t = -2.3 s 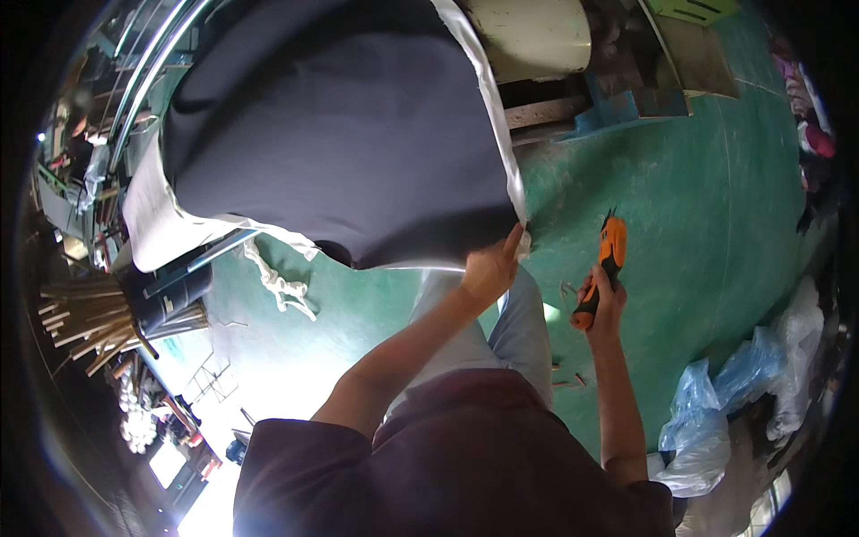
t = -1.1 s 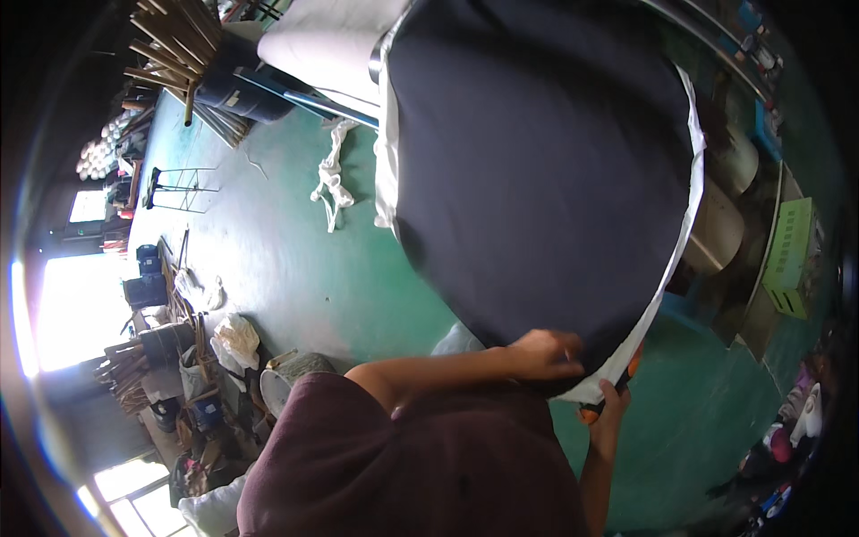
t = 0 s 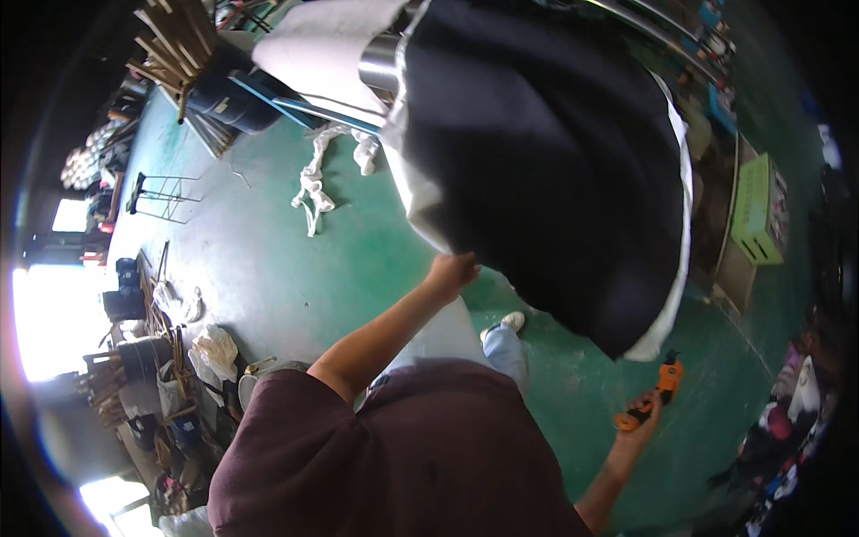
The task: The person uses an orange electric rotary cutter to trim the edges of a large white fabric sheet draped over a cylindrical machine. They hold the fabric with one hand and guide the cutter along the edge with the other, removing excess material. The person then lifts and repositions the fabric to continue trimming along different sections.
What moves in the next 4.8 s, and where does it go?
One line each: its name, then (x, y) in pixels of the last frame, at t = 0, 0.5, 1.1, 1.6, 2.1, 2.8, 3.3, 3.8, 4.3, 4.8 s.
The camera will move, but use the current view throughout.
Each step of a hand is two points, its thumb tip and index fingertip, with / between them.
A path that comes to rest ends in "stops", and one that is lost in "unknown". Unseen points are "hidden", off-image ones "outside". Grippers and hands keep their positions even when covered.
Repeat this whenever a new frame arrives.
orange electric cutter: (654, 396) (495, 352) (454, 335) (445, 340) (452, 341) (477, 345) (487, 341) (413, 341) (380, 320) (385, 318)
black fabric sheet with white edges: (544, 175) (498, 181) (466, 173) (476, 191) (488, 194) (505, 211) (489, 228) (442, 223) (435, 214) (441, 219)
left hand: (473, 260)/(474, 261) (469, 320)/(477, 310) (398, 317)/(403, 310) (394, 291)/(418, 247) (400, 292)/(413, 277) (411, 293)/(413, 282) (380, 296)/(386, 288) (359, 290)/(372, 288) (350, 287)/(363, 286) (354, 290)/(357, 280)
right hand: (658, 391)/(652, 396) (511, 346)/(495, 348) (477, 309)/(477, 308) (469, 317)/(470, 319) (474, 321)/(474, 325) (497, 321)/(497, 323) (506, 318)/(504, 321) (430, 325)/(424, 332) (404, 292)/(394, 305) (404, 298)/(399, 302)

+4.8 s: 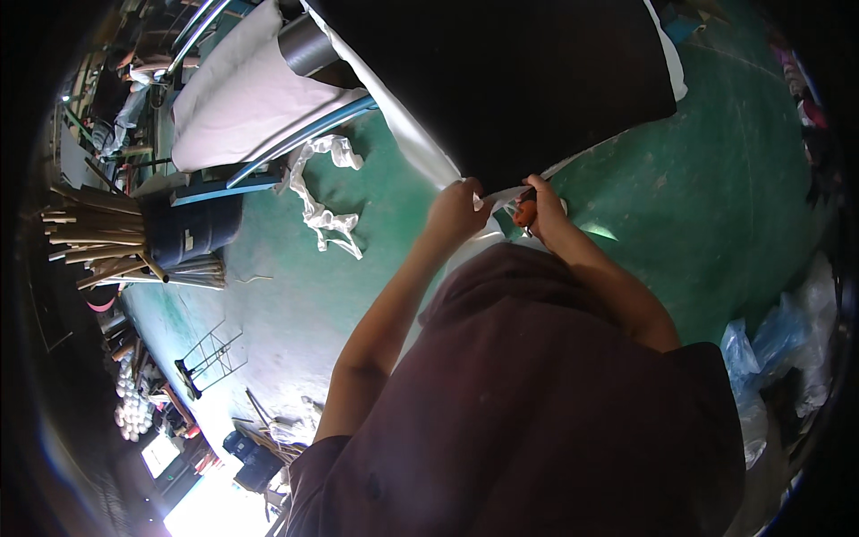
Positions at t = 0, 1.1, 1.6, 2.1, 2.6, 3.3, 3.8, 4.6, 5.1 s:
orange electric cutter: (526, 209) (543, 203) (544, 188) (547, 216) (541, 209) (591, 255) (562, 261) (556, 253) (554, 250)
black fabric sheet with white edges: (503, 78) (505, 79) (499, 57) (505, 53) (516, 89) (510, 101) stops
left hand: (484, 203)/(477, 194) (497, 213)/(500, 203) (517, 222)/(520, 211) (433, 230)/(437, 224) (499, 186)/(499, 196) (502, 216)/(499, 222) stops
right hand: (528, 175)/(525, 185) (547, 159)/(541, 181) (526, 185)/(532, 205) (545, 190)/(547, 194) (528, 197)/(530, 189) (605, 245)/(591, 274) (578, 256)/(573, 286) (569, 249)/(566, 278) (570, 244)/(564, 277)

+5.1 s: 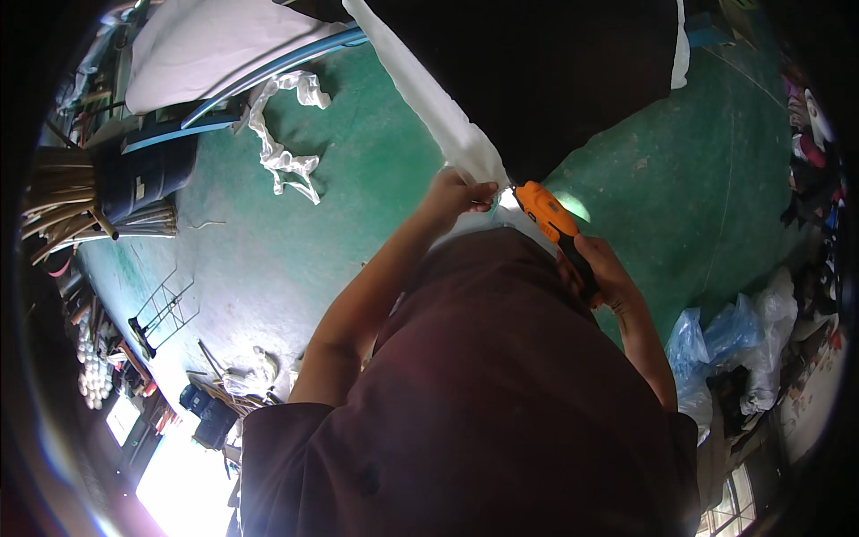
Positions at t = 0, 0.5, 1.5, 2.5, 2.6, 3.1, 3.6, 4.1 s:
orange electric cutter: (557, 232) (555, 227) (534, 176) (498, 112) (491, 104) (463, 84) (457, 64) (475, 58)
black fabric sheet with white edges: (526, 64) (530, 63) (540, 51) (523, 25) (517, 21) (497, 2) outside outside
left hand: (494, 186)/(493, 188) (491, 190)/(490, 193) (484, 199)/(483, 201) (448, 218)/(448, 216) (438, 219)/(438, 217) (406, 238)/(403, 235) (451, 206)/(456, 195) (406, 120)/(448, 119)
right hand: (578, 231)/(562, 261) (576, 228)/(562, 257) (554, 170)/(539, 203) (511, 101)/(504, 137) (504, 93)/(497, 129) (475, 72)/(471, 107) (445, 75)/(456, 89) (472, 90)/(473, 84)

